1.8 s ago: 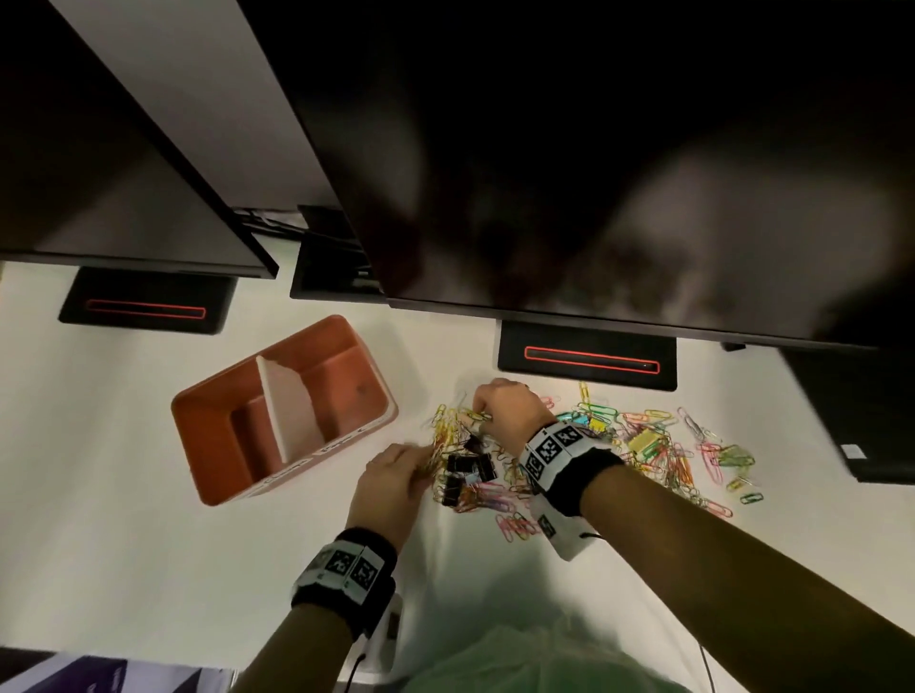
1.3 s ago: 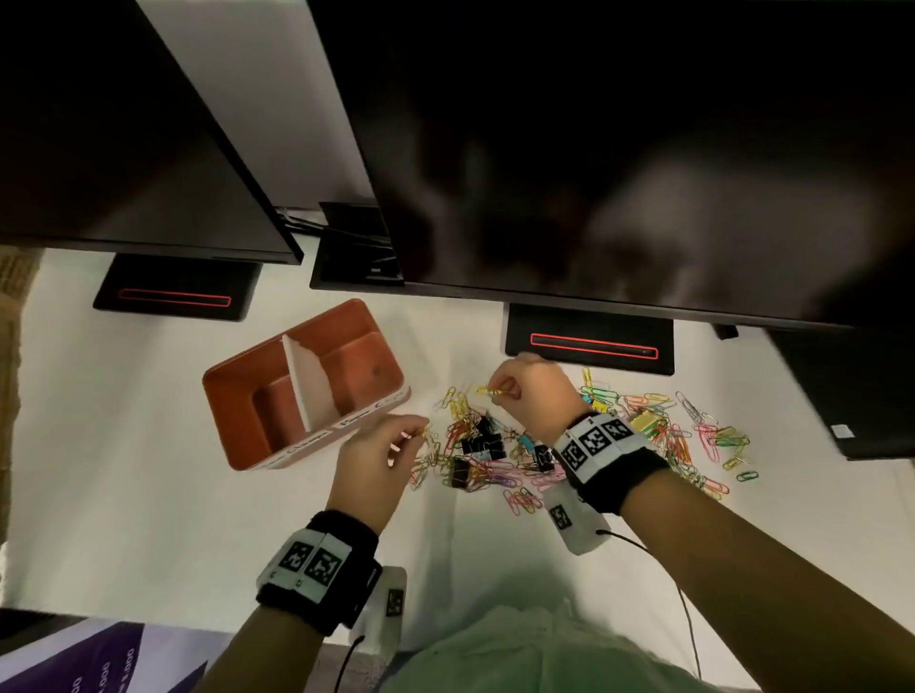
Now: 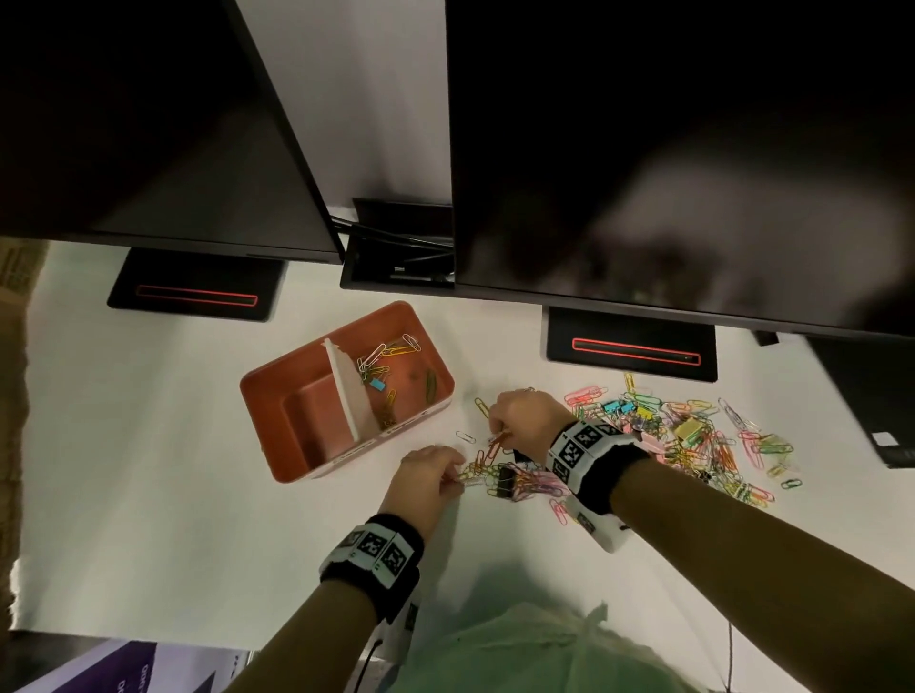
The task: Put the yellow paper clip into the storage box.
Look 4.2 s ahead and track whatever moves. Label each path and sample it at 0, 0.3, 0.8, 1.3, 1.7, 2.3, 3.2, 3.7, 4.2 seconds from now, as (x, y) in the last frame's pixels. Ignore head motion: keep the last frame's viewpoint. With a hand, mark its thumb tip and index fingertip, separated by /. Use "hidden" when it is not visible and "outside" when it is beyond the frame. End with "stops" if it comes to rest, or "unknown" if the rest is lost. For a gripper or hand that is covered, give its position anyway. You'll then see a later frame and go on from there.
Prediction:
small blue binder clip: (377, 384) (377, 384) (377, 384) (377, 384) hidden hidden hidden hidden (367, 363)
orange paper clips: hidden (492, 446) (493, 434) (503, 409) (402, 340) hidden hidden hidden hidden
left hand: (459, 486)/(465, 461) (457, 476)/(460, 474) (479, 477)/(491, 453) (480, 468)/(475, 463) (412, 387)/(409, 383) (356, 448)/(355, 452) stops
right hand: (507, 440)/(497, 432) (501, 439)/(500, 434) (513, 431)/(501, 427) (509, 414)/(502, 406) (416, 359)/(410, 344) (379, 383)/(368, 376) (379, 397)/(378, 381) (381, 396)/(377, 385) (352, 375)/(354, 368)

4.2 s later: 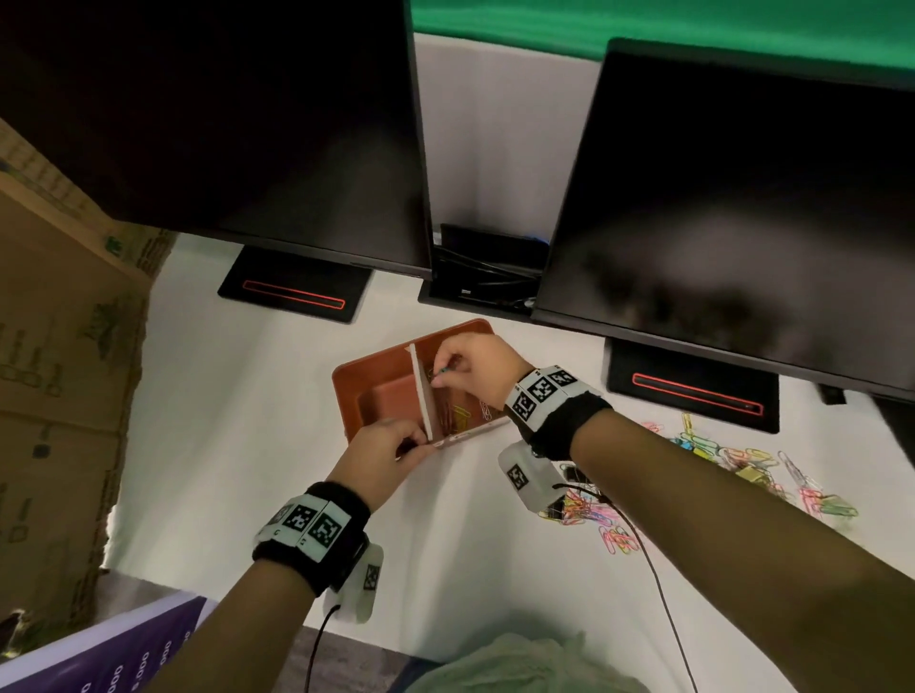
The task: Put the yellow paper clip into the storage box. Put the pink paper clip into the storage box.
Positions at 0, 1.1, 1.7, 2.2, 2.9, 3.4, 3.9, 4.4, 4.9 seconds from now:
small blue binder clip: (446, 370) hidden (564, 399) stops
left hand: (433, 447)/(427, 452) (451, 448)/(458, 438) (510, 470)/(559, 426) (520, 467)/(539, 459) (542, 487)/(545, 484) (557, 494)/(556, 488) (542, 480)/(538, 479) (478, 397)/(472, 372) (488, 496)/(484, 451)
right hand: (435, 378)/(437, 373) (501, 352)/(506, 354) (646, 442)/(609, 419) (623, 447)/(603, 424) (631, 462)/(622, 456) (637, 445)/(623, 441) (619, 432)/(605, 425) (497, 374)/(488, 354) (585, 469)/(576, 446)

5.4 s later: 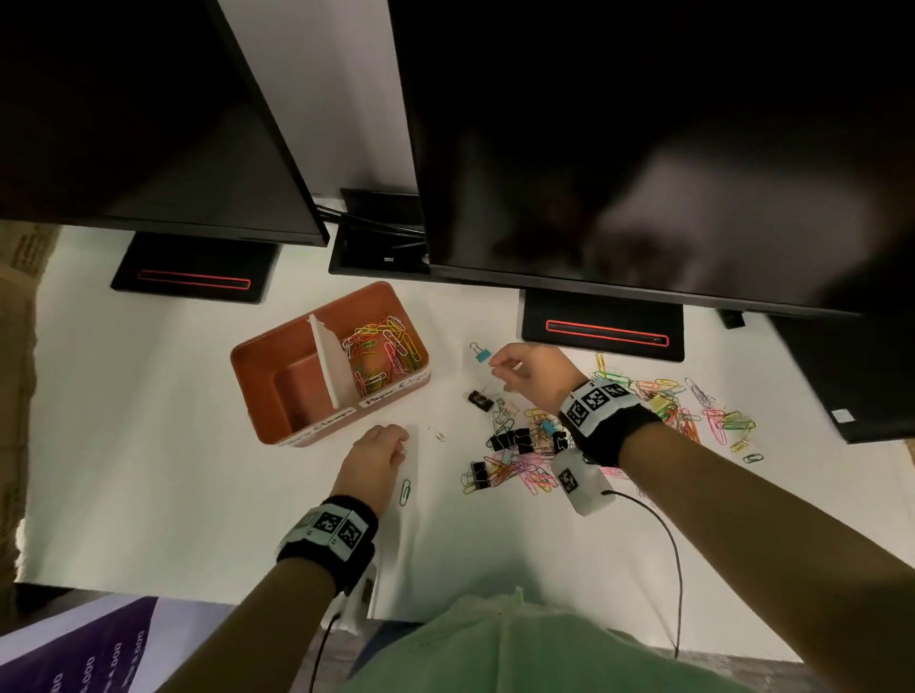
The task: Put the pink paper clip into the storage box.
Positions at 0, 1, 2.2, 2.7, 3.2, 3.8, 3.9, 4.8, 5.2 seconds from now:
black binder clip: hidden hidden (502, 445) (505, 443) (494, 432) (447, 422) (442, 423) (445, 440) (445, 440)
left hand: (394, 453)/(405, 442) (410, 488)/(407, 485) (432, 430)/(432, 432) (491, 437)/(495, 425) (473, 428)/(476, 424) (425, 430)/(425, 432) (421, 431)/(421, 433) (424, 434)/(427, 435) (413, 421)/(417, 425)
right hand: (497, 369)/(490, 365) (498, 409)/(504, 403) (531, 381)/(524, 382) (547, 410)/(538, 406) (549, 406)/(543, 413) (503, 388)/(497, 378) (495, 387)/(492, 373) (494, 401)/(490, 401) (483, 386)/(480, 386)

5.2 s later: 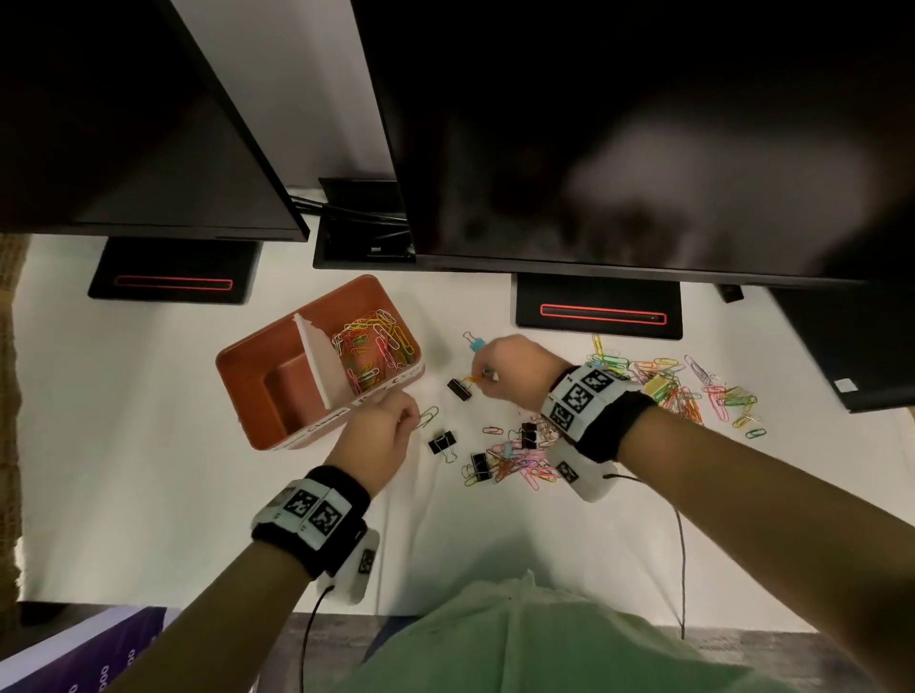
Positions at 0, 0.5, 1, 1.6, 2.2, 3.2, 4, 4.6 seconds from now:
pink and purple paper clips: hidden hidden hidden hidden hidden (521, 472) (519, 451) (526, 446)
left hand: (408, 417)/(413, 421) (403, 378)/(406, 362) (480, 473)/(482, 451) (518, 485)/(502, 435) (496, 446)/(489, 443) (441, 418)/(448, 399) (483, 436)/(484, 428) (495, 431)/(491, 426)
right hand: (478, 377)/(476, 377) (404, 349)/(398, 323) (530, 468)/(520, 456) (546, 500)/(538, 443) (543, 442)/(543, 438) (452, 384)/(448, 371) (517, 456)/(514, 436) (528, 446)/(529, 442)

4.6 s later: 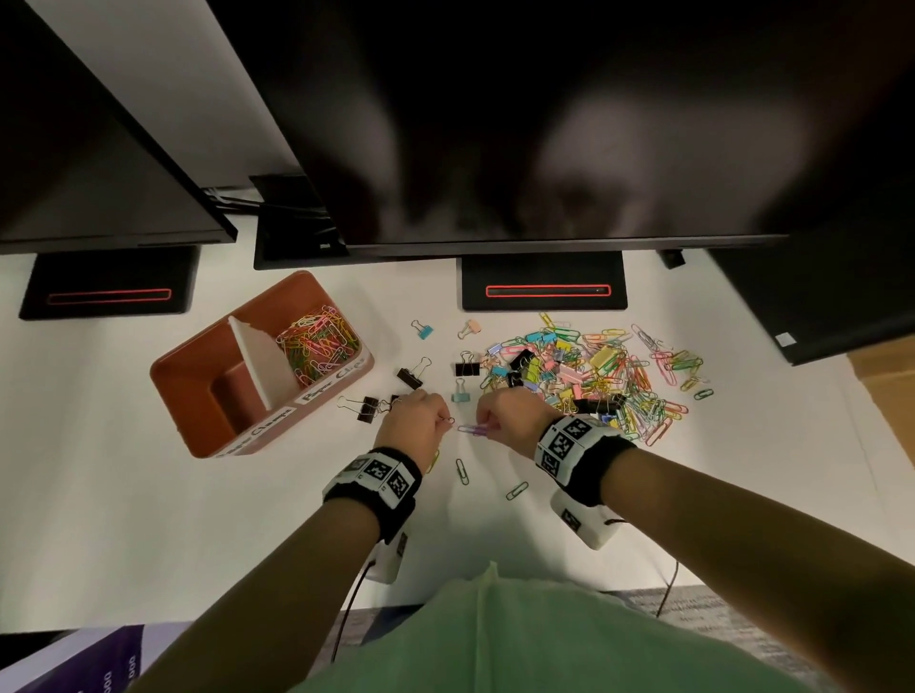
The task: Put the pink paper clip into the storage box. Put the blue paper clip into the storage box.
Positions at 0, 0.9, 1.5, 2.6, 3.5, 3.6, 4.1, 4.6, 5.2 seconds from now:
pink and purple paper clips: (473, 429) (508, 499) (499, 486) (415, 433) hidden hidden hidden hidden hidden
yellow paper clip: (433, 459) (441, 455) (467, 474) (350, 389) hidden hidden hidden hidden hidden
left hand: (447, 416)/(444, 413) (438, 452)/(432, 452) (462, 473)/(469, 459) (347, 397)/(349, 393) (524, 375)/(533, 338) (533, 386)/(548, 351) (496, 423)/(484, 404) (492, 384)/(497, 361) (492, 383)/(492, 383)
right hand: (480, 429)/(483, 424) (519, 489)/(516, 490) (507, 476)/(503, 460) (431, 429)/(430, 430) (565, 347)/(559, 325) (560, 349)/(550, 329) (541, 407)/(524, 380) (539, 380)/(518, 358) (557, 368)/(542, 368)

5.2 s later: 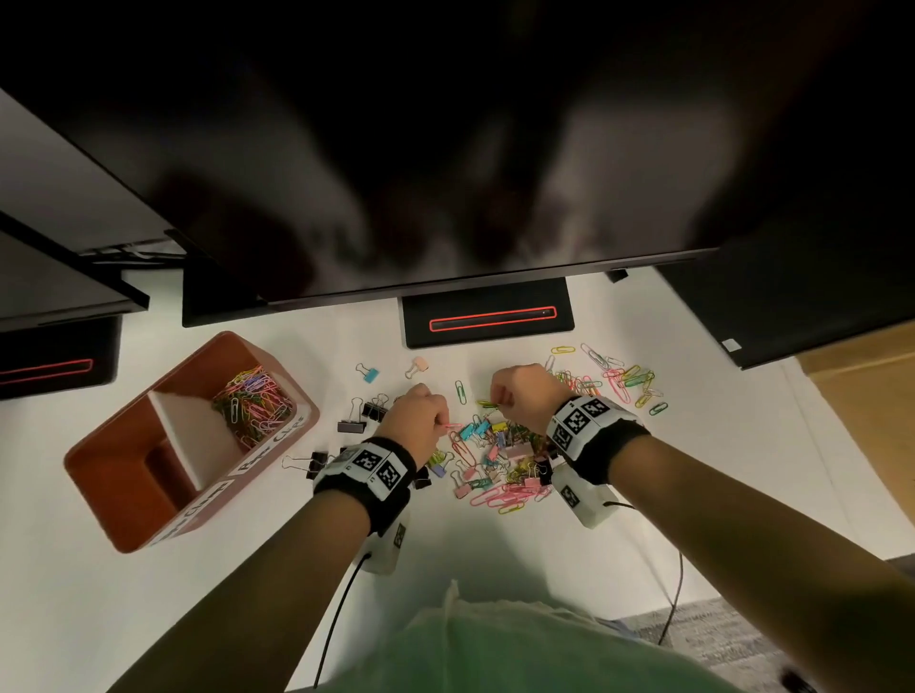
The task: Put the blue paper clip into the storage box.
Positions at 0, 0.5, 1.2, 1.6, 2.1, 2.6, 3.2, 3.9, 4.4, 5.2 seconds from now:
pink paper clip: (450, 427) (449, 426) (446, 423) (308, 385) hidden hidden hidden hidden hidden hidden
yellow-green paper clips: (488, 404) (457, 396) (473, 408) (444, 395) hidden hidden hidden hidden hidden hidden
left hand: (444, 423)/(444, 422) (458, 438)/(465, 424) (438, 428)/(432, 424) (306, 407)/(294, 409) (234, 422)/(233, 390) (415, 491)/(414, 446) (356, 477)/(371, 447) (387, 478)/(383, 451) (374, 479)/(370, 462) (372, 484)/(381, 485)
right hand: (508, 400)/(495, 400) (475, 388)/(459, 393) (491, 401)/(484, 399) (446, 396)/(444, 393) (233, 399)/(230, 378) (428, 468)/(414, 443) (475, 388)/(454, 374) (430, 442)/(421, 438) (418, 456)/(402, 445) (419, 455)/(407, 455)

